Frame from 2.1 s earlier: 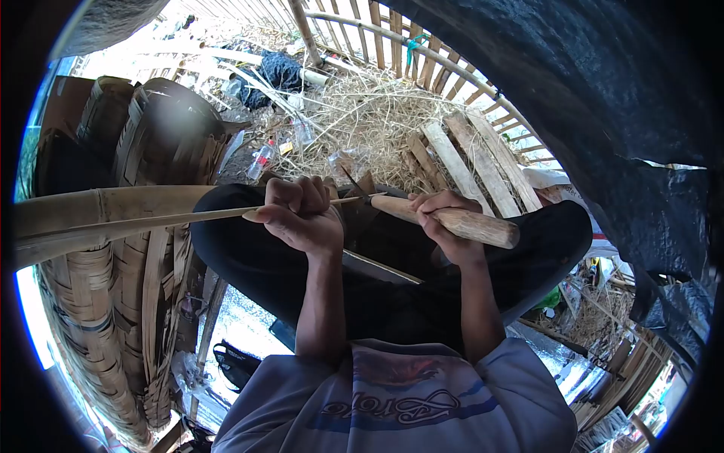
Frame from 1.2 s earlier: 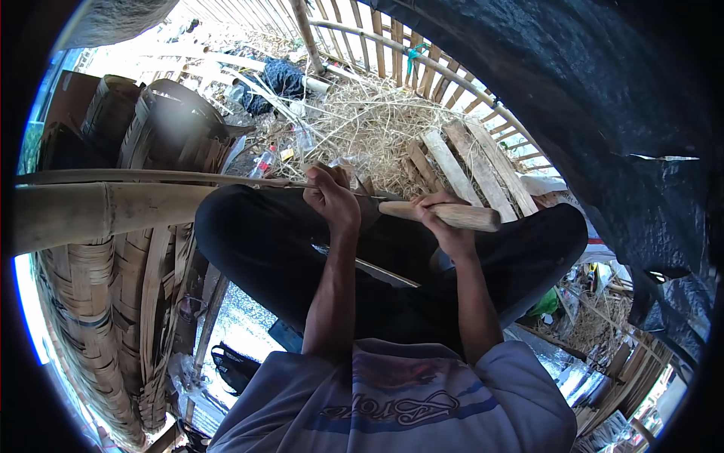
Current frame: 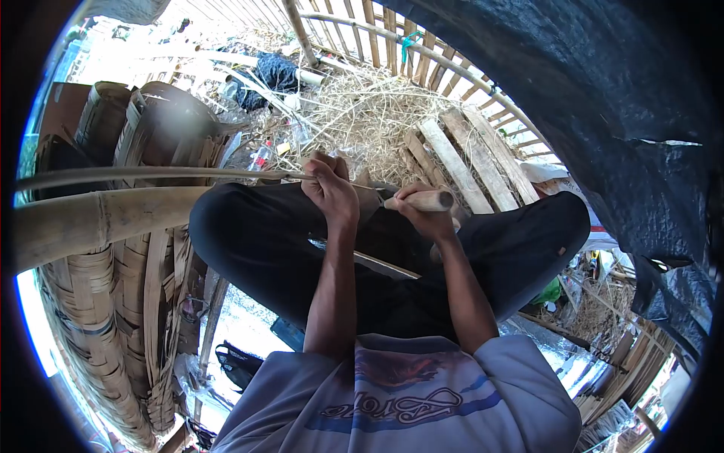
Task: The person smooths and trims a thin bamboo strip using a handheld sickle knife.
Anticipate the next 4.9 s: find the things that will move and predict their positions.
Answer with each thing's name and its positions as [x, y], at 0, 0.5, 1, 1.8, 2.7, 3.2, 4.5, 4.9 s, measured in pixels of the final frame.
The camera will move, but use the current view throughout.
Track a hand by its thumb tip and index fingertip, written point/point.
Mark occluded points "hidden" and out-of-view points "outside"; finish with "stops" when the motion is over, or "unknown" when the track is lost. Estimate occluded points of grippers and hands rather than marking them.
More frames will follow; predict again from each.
sickle knife with wooden handle: [403, 203] [410, 201] [418, 197] [412, 198] [410, 195] [405, 198] stops
thin bamboo strip: [232, 173] [242, 185] [240, 184] [245, 176] [242, 181] hidden [239, 177] [239, 177]
left hand: [306, 159]/[328, 178] [305, 160]/[329, 179] [307, 159]/[328, 185] [324, 160]/[340, 183] [314, 159]/[336, 183] unknown
right hand: [397, 202]/[399, 198] [401, 200]/[406, 201] [437, 195]/[453, 187] [417, 198]/[429, 191] [410, 193]/[420, 188] [407, 197]/[418, 188] [403, 197]/[414, 192] [399, 199]/[410, 197]

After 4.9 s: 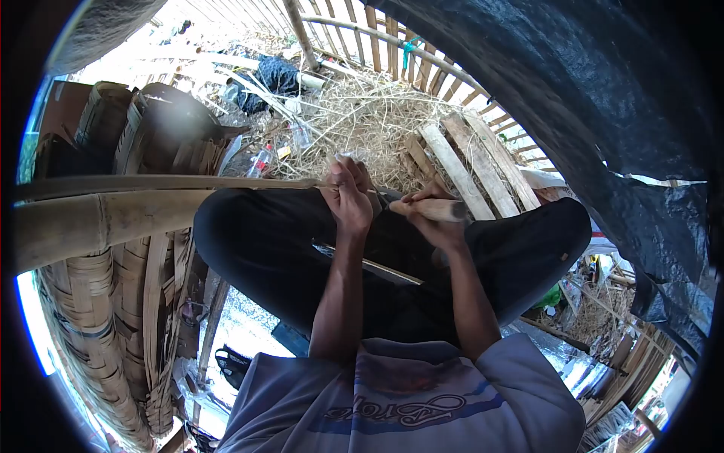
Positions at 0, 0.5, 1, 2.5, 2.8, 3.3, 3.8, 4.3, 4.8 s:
sickle knife with wooden handle: [407, 208] [411, 200] [410, 200] [412, 199] [411, 197] [409, 199] [411, 193] stops
thin bamboo strip: [243, 182] [239, 184] [244, 184] [228, 201] [229, 202] [242, 198] [238, 198] [251, 194] [246, 196]
left hand: [332, 163]/[352, 187] [328, 168]/[346, 191] [332, 164]/[351, 190] [291, 173]/[322, 192] [289, 174]/[321, 193] [305, 172]/[327, 182] [296, 170]/[324, 179] [309, 169]/[334, 181] [299, 170]/[328, 182]
right hand: [403, 206]/[414, 203] [415, 204]/[428, 197] [417, 201]/[431, 196] [419, 193]/[432, 189] [418, 188]/[429, 189] [408, 195]/[419, 193] [416, 184]/[424, 185] [408, 188]/[415, 188] [412, 182]/[420, 180]

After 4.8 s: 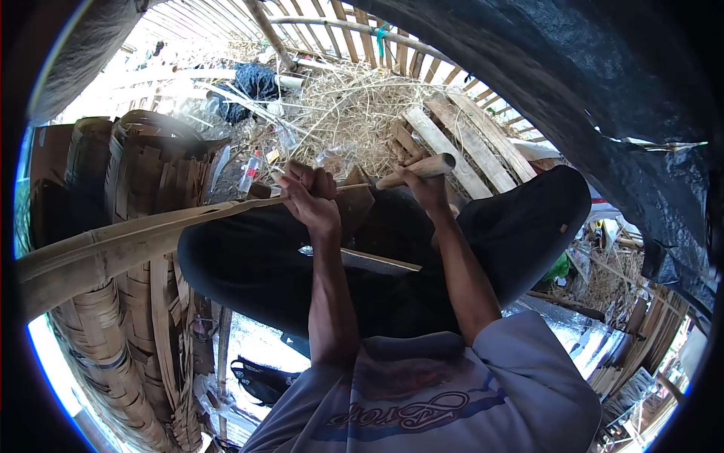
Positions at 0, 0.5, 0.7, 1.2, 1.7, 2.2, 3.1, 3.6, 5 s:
sickle knife with wooden handle: [395, 179] [400, 183] [405, 185] [418, 174] [411, 185] [408, 187] [383, 178] [378, 186] [379, 187]
thin bamboo strip: [224, 212] [231, 205] [222, 208] [229, 205] [230, 220] [198, 218] [183, 248] [182, 248] [171, 251]
left hand: [271, 178]/[304, 184] [280, 175]/[310, 187] [273, 175]/[305, 187] [273, 180]/[305, 196] [284, 187]/[313, 207] [237, 188]/[274, 208] [218, 212]/[257, 222] [213, 215]/[253, 225] [197, 221]/[238, 227]
right hand: [397, 170]/[405, 166] [399, 174]/[407, 171] [409, 169]/[416, 171] [417, 157]/[425, 159] [412, 164]/[419, 164] [408, 166]/[417, 164] [380, 158]/[390, 157] [373, 171]/[382, 171] [376, 170]/[386, 170]

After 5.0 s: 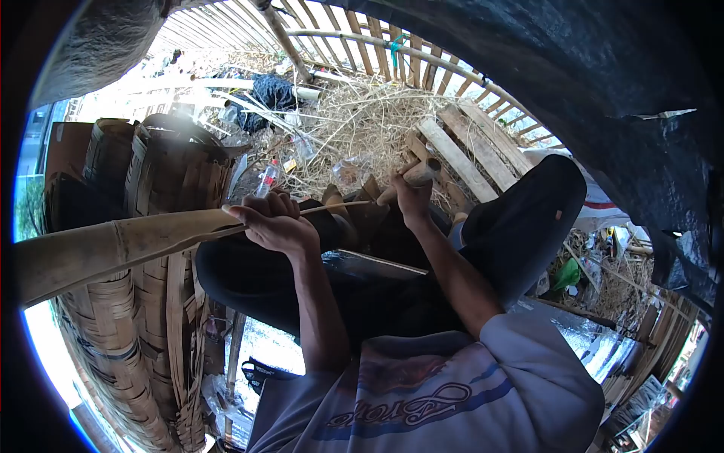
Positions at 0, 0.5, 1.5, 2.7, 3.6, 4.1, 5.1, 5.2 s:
sickle knife with wooden handle: [395, 191] [390, 191] [379, 191] [406, 183] [419, 186] [391, 199] [392, 204] [384, 215]
thin bamboo strip: [198, 239] [202, 232] [197, 236] [287, 94] [310, 126] [301, 129] [336, 136] [336, 138]
left hand: [225, 212]/[263, 221] [230, 203]/[269, 214] [245, 200]/[280, 210] [340, 157]/[348, 162] [342, 162]/[342, 155] [334, 157]/[338, 151] [362, 203]/[358, 189] [359, 202]/[356, 189]
right hand: [392, 175]/[401, 176] [397, 171]/[404, 175] [375, 182]/[386, 187] [414, 163]/[428, 164] [403, 173]/[417, 174] [373, 217]/[376, 208] [418, 270]/[433, 241] [400, 276]/[417, 249]

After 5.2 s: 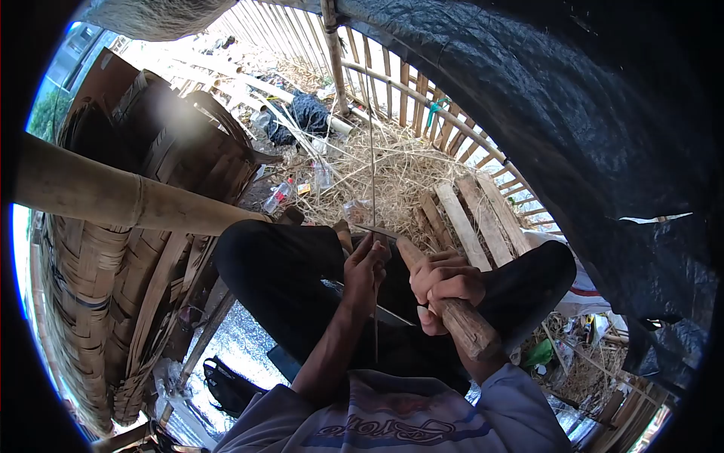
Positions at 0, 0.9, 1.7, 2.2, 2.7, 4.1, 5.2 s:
sickle knife with wooden handle: [416, 260] [396, 268] [405, 258] [399, 273] [397, 266] [420, 232] [456, 242]
thin bamboo strip: [373, 181] [370, 187] [372, 191] [370, 194] [376, 193] [389, 193] [381, 192]
left hand: [378, 244]/[377, 231] [375, 247]/[377, 236] [376, 246]/[379, 237] [372, 248]/[376, 239] [380, 248]/[384, 238] [388, 249]/[391, 236] [382, 240]/[391, 240]
right hand: [417, 313]/[436, 294] [382, 325]/[395, 312] [385, 318]/[394, 298] [387, 339]/[394, 323] [379, 319]/[385, 305] [401, 253]/[414, 252] [516, 240]/[507, 239]

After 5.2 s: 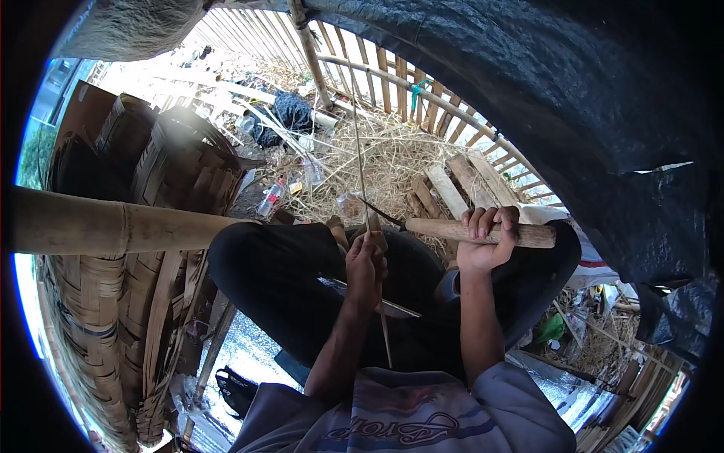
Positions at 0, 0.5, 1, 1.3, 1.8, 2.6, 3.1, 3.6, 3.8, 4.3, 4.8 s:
sickle knife with wooden handle: [443, 229] [447, 224] [445, 227] [426, 222] [398, 232] [404, 216] [412, 213] [430, 259] [405, 270] [376, 274] [398, 258]
thin bamboo strip: [363, 183] [367, 182] [331, 169] [337, 155] [345, 157] [185, 281] [196, 349] [213, 280] [215, 279] [205, 267] [207, 265]
left hand: [369, 234]/[379, 233] [371, 234]/[383, 233] [352, 216]/[357, 206] [365, 204]/[362, 196] [386, 216]/[387, 213] [196, 294]/[240, 276] [210, 357]/[251, 323] [239, 282]/[270, 274] [245, 280]/[274, 270] [229, 271]/[263, 267] [232, 270]/[265, 269]
right hand: [509, 220]/[499, 220] [508, 209]/[502, 213] [499, 208]/[496, 209] [405, 226]/[413, 218] [398, 245]/[403, 236] [399, 225]/[403, 221] [389, 218]/[396, 218] [484, 244]/[502, 224] [471, 272]/[504, 250] [420, 279]/[467, 265] [392, 248]/[420, 239]

